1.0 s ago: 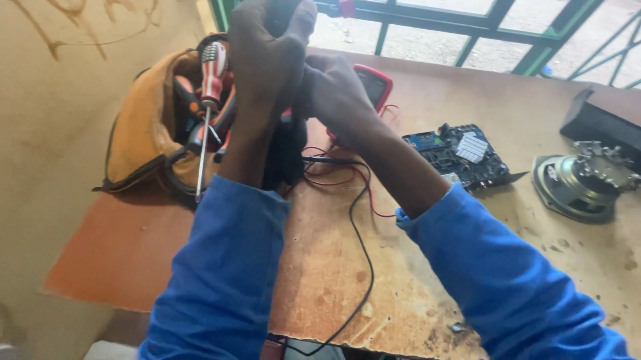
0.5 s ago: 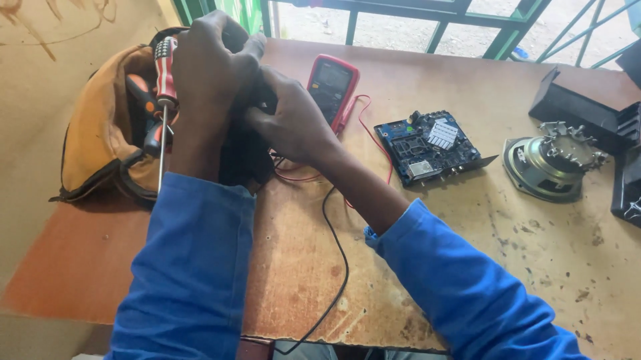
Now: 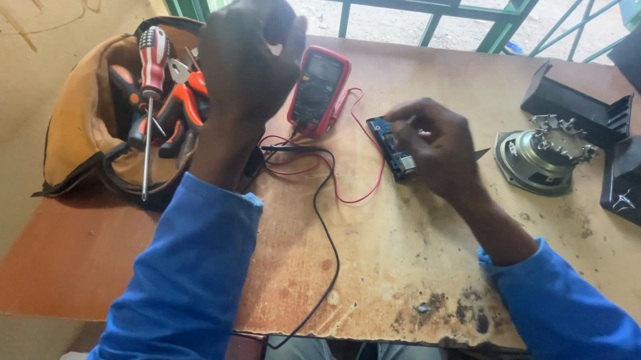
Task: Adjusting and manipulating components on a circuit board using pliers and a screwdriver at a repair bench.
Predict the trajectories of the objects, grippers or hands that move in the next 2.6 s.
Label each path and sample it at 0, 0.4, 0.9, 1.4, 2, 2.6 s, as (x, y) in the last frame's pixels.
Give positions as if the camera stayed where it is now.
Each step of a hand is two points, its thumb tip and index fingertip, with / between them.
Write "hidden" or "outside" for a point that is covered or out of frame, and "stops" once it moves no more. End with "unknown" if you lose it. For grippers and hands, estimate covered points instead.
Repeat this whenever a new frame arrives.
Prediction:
dark circuit board with silver heatsink: (406, 146) (430, 143) (444, 137) (444, 136) (438, 145) (436, 146)
left hand: (298, 20)/(283, 46) (394, 146)/(380, 140) (411, 144)/(412, 139) (403, 133)/(408, 130) (418, 191)/(433, 177) (385, 156)/(389, 126)
right hand: (395, 123)/(386, 118) (455, 150)/(446, 144) (463, 147)/(462, 144) (460, 143)/(461, 145) (472, 169)/(469, 165) (443, 148)/(471, 166)

